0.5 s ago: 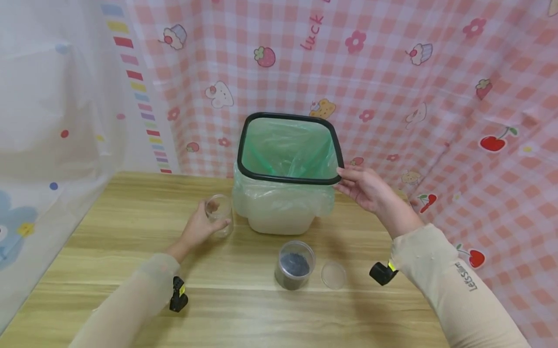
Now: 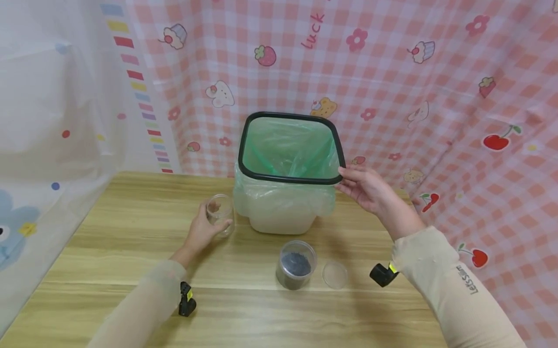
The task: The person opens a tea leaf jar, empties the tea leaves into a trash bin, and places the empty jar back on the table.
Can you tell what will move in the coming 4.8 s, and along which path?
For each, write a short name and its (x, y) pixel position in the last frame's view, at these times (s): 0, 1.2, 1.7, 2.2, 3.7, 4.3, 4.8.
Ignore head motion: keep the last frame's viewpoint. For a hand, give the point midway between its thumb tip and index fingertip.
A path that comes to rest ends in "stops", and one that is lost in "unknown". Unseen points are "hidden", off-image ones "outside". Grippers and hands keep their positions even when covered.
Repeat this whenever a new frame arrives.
left hand: (225, 210) (225, 238) (253, 251) (277, 260) (287, 259) (285, 259) (289, 262)
right hand: (333, 169) (342, 172) (326, 220) (306, 246) (296, 247) (291, 241) (289, 242)

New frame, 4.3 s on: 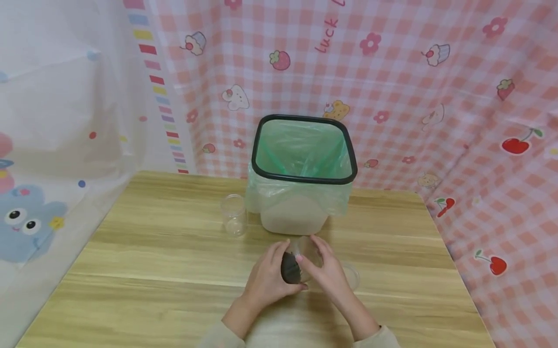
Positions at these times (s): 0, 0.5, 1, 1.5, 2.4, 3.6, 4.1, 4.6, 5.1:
large clear screw lid: (306, 255) (309, 255) (307, 257) (308, 259) (301, 258) (304, 261) (306, 267) stops
left hand: (296, 259) (300, 262) (300, 266) (302, 271) (295, 265) (290, 265) stops
right hand: (302, 241) (300, 242) (297, 246) (296, 252) (288, 252) (298, 253) (300, 263) (304, 247) (298, 254)

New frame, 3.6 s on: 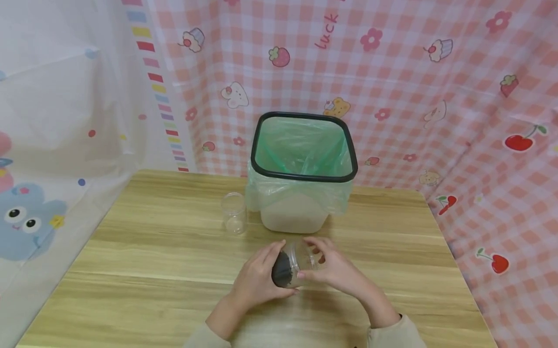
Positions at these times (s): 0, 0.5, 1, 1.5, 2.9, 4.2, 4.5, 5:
right hand: (298, 251) (300, 262) (304, 245) (298, 252) (302, 247) (307, 241) (302, 247) (298, 254)

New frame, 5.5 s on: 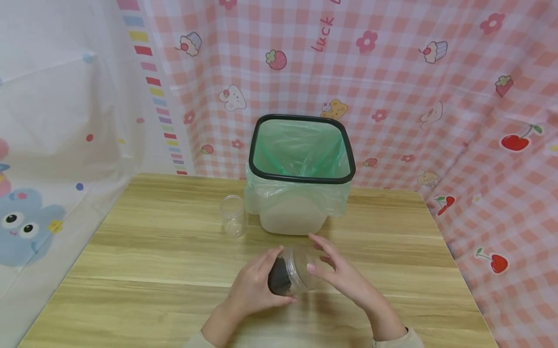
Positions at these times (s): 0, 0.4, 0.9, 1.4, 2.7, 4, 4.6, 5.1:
clear jar of tea leaves: (287, 273) (288, 273) (287, 276) (287, 273) (287, 274) (284, 278) (282, 276) (274, 272)
large clear screw lid: (303, 268) (305, 267) (305, 272) (304, 268) (305, 270) (304, 272) (320, 268) (346, 265)
left hand: (289, 270) (288, 270) (288, 273) (287, 270) (288, 272) (285, 275) (281, 273) (273, 269)
right hand: (304, 247) (300, 252) (297, 264) (305, 247) (303, 254) (297, 266) (313, 260) (341, 253)

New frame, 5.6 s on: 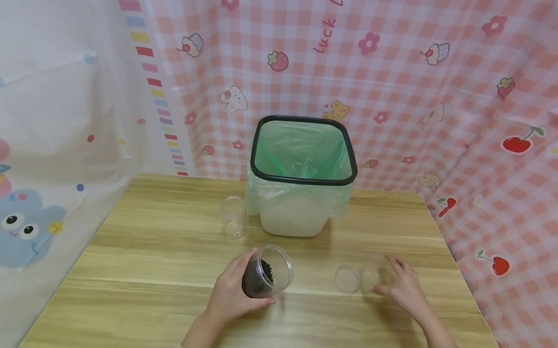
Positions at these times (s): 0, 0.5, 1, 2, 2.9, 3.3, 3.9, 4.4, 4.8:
clear jar of tea leaves: (266, 273) (263, 271) (263, 271) (259, 267) (258, 264) (257, 261) (252, 243) (259, 209) (258, 174)
large clear screw lid: (376, 275) (381, 284) (382, 285) (386, 285) stops
left hand: (266, 271) (262, 270) (263, 269) (258, 266) (258, 262) (257, 260) (253, 241) (258, 212) (257, 179)
right hand: (372, 266) (376, 276) (374, 279) (378, 268) (361, 173) (351, 164) (347, 171) stops

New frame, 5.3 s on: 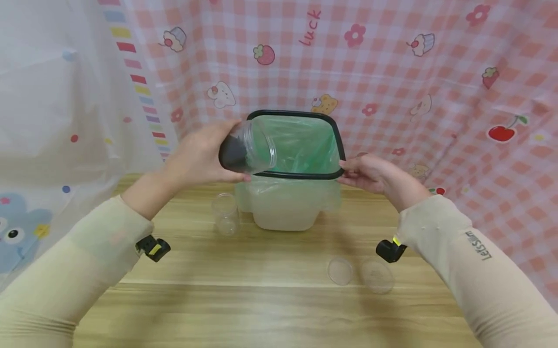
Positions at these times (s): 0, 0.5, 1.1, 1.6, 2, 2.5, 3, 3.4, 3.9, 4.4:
clear jar of tea leaves: (247, 148) (249, 134) (249, 132) (254, 135) (256, 136) (260, 138) stops
left hand: (246, 152) (249, 136) (250, 135) (254, 136) (256, 138) stops

